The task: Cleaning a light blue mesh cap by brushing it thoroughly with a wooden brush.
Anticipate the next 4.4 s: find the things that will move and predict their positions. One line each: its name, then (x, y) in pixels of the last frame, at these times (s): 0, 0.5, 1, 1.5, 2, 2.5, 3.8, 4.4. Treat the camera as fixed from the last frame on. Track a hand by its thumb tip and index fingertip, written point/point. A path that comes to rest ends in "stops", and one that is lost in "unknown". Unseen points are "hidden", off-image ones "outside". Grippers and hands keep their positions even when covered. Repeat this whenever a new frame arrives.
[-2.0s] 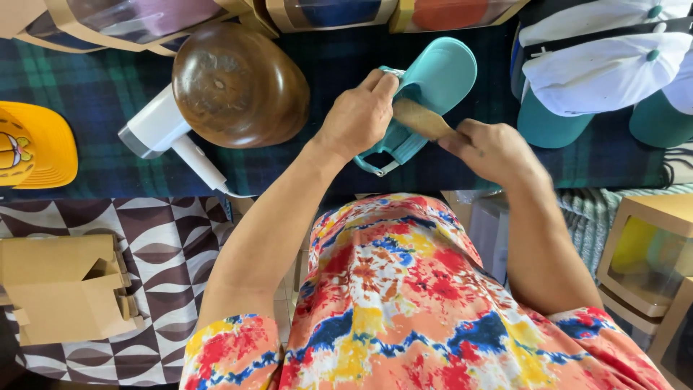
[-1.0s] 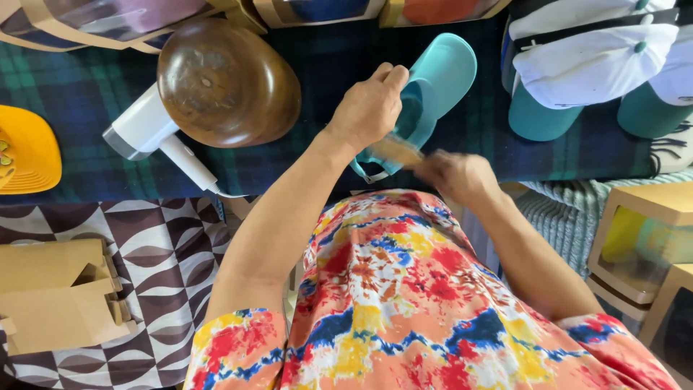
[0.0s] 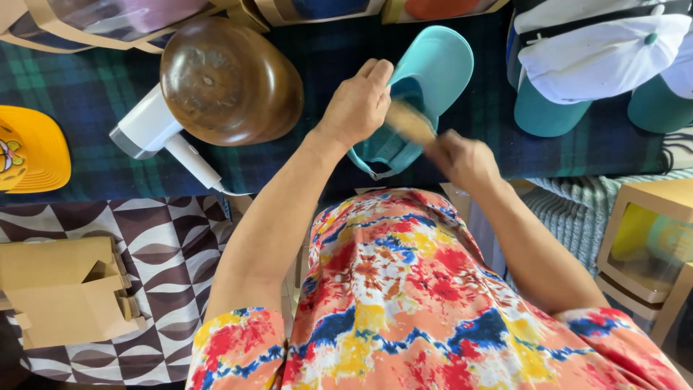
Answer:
light blue mesh cap: (420, 95) (415, 101) (419, 100) (399, 100) (392, 123) (364, 97) (385, 107) (389, 124)
wooden brush: (416, 127) (399, 176) (405, 120) (416, 165) (426, 137) (410, 118) (408, 129) (394, 141)
left hand: (389, 89)/(386, 85) (386, 87)/(383, 87) (379, 97)/(374, 97) (351, 92)/(343, 87) (343, 145)/(301, 104) (363, 163)/(355, 166) (355, 167)/(348, 159) (362, 180)/(359, 172)
right hand: (430, 152)/(443, 152) (416, 191)/(437, 190) (412, 142)/(426, 139) (441, 183)/(451, 172) (438, 159)/(448, 145) (418, 145)/(420, 130) (421, 152)/(425, 139) (418, 166)/(411, 156)

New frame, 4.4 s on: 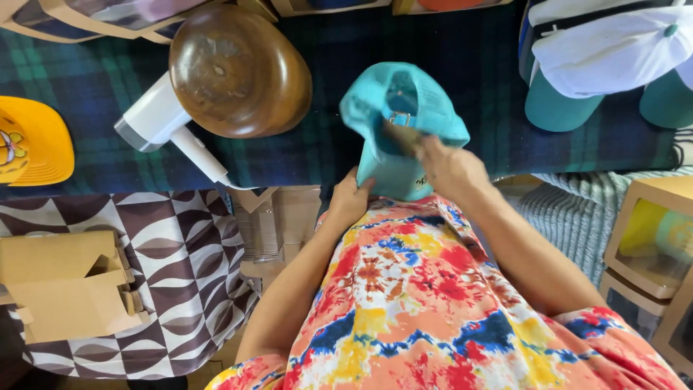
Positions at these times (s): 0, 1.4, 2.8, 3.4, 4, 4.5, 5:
wooden brush: (406, 139) (442, 105) (387, 149) (417, 123) (420, 119) (442, 112) (394, 157)
left hand: (372, 178)/(369, 169) (351, 140)/(362, 121) (361, 126)/(375, 116) (349, 160)/(340, 151) (352, 163)/(353, 143) (366, 111)/(374, 76) (361, 154)/(362, 129)
right hand: (430, 164)/(423, 154) (449, 129)/(463, 132) (400, 169)/(406, 162) (426, 147)/(438, 151) (445, 152)/(446, 142) (447, 138)/(458, 144) (397, 179)/(411, 174)

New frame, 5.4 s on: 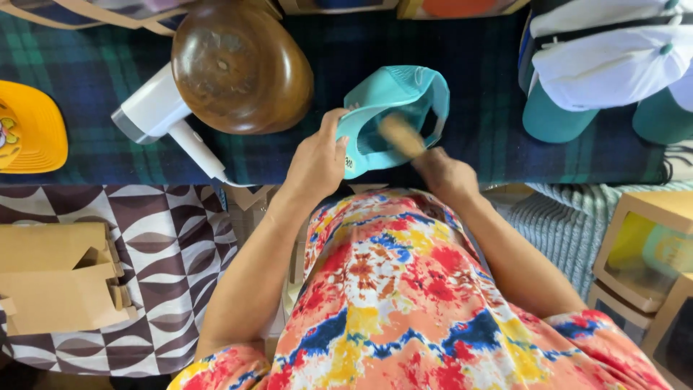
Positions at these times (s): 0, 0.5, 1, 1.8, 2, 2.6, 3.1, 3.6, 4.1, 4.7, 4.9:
light blue mesh cap: (392, 115) (395, 112) (400, 116) (394, 96) (427, 87) (429, 95) (437, 101) (433, 100) (435, 98) (437, 104) (445, 101)
wooden brush: (406, 139) (394, 136) (397, 127) (411, 152) (424, 113) (417, 121) (403, 179) (430, 110) (397, 146) (409, 180) (422, 135)
left hand: (344, 138)/(349, 114) (347, 134)/(352, 107) (362, 102)/(387, 73) (355, 90)/(353, 70) (388, 90)/(388, 80) (407, 81)/(405, 72) (414, 89)/(424, 81) (415, 82)/(413, 76) (417, 85)/(415, 79) (419, 87)/(419, 81) (429, 88)/(432, 82)
right hand: (420, 161)/(430, 161) (410, 161)/(418, 162) (411, 145)/(427, 143) (428, 172)/(449, 173) (431, 137)/(441, 135) (429, 147)/(420, 140) (420, 195)/(442, 191) (434, 134)/(449, 141) (413, 161)/(428, 163) (429, 193)/(446, 191) (427, 152)/(439, 152)

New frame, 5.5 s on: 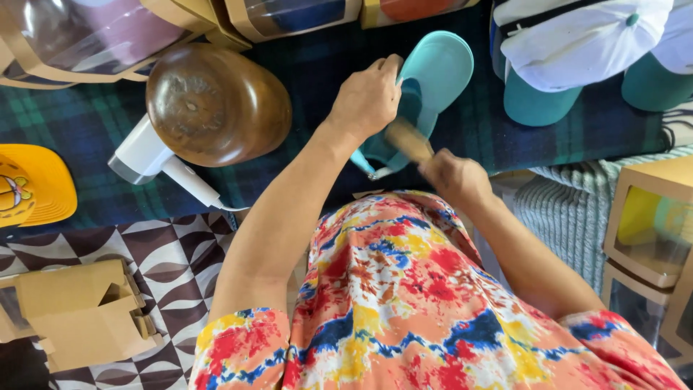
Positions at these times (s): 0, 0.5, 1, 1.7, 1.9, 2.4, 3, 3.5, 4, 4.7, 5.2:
light blue mesh cap: (420, 97) (403, 94) (405, 94) (417, 103) (419, 101) (374, 104) (378, 128) (370, 134) (382, 98) (386, 112) (387, 114)
wooden brush: (413, 144) (391, 140) (392, 159) (412, 139) (405, 183) (444, 112) (432, 103) (414, 134) (418, 82) (416, 93) (397, 150)
left hand: (400, 81)/(398, 72) (379, 78)/(372, 81) (373, 76)/(368, 73) (397, 89)/(399, 76) (398, 85)/(394, 81) (337, 129)/(332, 120) (339, 180)/(324, 163) (352, 188)/(340, 173) (342, 161)/(333, 147) (359, 169)/(352, 157) (348, 164)/(342, 138)
right hand: (423, 169)/(440, 169) (410, 157)/(432, 156) (408, 170)/(421, 159) (424, 160)/(438, 155) (422, 195)/(446, 191) (455, 143)/(468, 155) (438, 135)/(450, 135) (432, 154)/(444, 152) (435, 115)/(443, 97) (422, 117)/(433, 111) (422, 174)/(428, 150)

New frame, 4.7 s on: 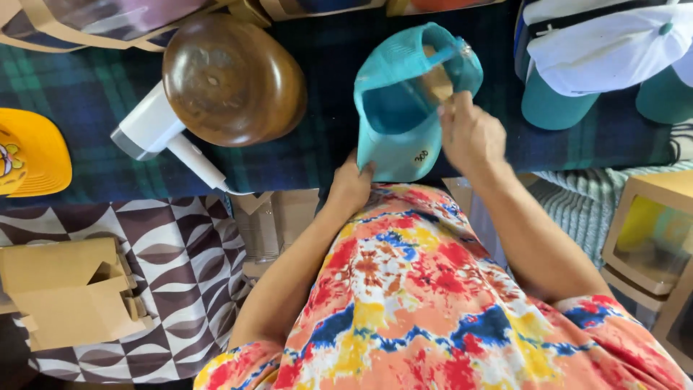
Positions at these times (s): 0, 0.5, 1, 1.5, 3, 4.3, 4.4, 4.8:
light blue mesh cap: (407, 104) (411, 107) (414, 123) (388, 111) (358, 109) (247, 187) (239, 158) (216, 102)
wooden brush: (440, 87) (419, 142) (388, 130) (410, 142) (465, 118) (435, 121) stops
left hand: (374, 160)/(367, 147) (368, 154)/(362, 126) (366, 170)/(364, 150) (338, 143)/(340, 135) (342, 174)/(362, 145) (228, 183)/(228, 171) (217, 162)/(212, 137) (151, 69)/(172, 51)
right hand: (444, 113)/(455, 107) (444, 170)/(452, 145) (412, 150)/(415, 142) (423, 167)/(438, 169) (467, 140)/(471, 130) (294, 138)/(240, 83) (269, 96)/(244, 34) (253, 13)/(253, 7)

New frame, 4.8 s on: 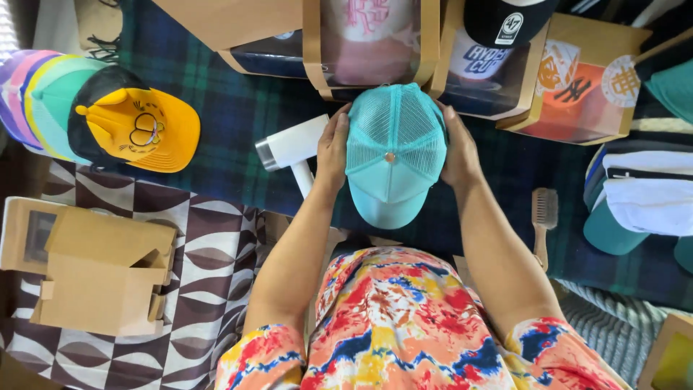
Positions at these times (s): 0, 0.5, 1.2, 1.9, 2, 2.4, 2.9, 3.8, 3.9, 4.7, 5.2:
light blue mesh cap: (394, 152) (453, 195) (445, 198) (445, 198) (445, 198) (444, 200) (439, 201) (458, 188) (457, 189) (452, 186) (454, 184)
wooden brush: (542, 222) (542, 222) (542, 222) (542, 222) (542, 222) (542, 222) (542, 222) (535, 217) (537, 209) (490, 136) (479, 181)
round wooden hat block: (395, 132) (452, 177) hidden hidden hidden hidden hidden hidden hidden hidden hidden
left hand: (343, 114)/(351, 106) (404, 152)/(404, 139) (392, 169)/(385, 163) (383, 228)/(377, 219) (388, 208)/(378, 187) (444, 138)/(439, 135) (396, 247)/(390, 238) (476, 237)/(480, 217) (475, 236)/(480, 215) (472, 236)/(481, 226) (472, 233)/(481, 225)
right hand: (446, 103)/(429, 97) (501, 169)/(495, 150) (516, 183)/(493, 182) (448, 232)/(454, 220) (499, 217)/(497, 191) (468, 151)/(462, 136) (459, 136)/(453, 140) (525, 243)/(540, 233) (528, 235)/(533, 228) (506, 163)/(503, 162) (505, 205)/(487, 195)

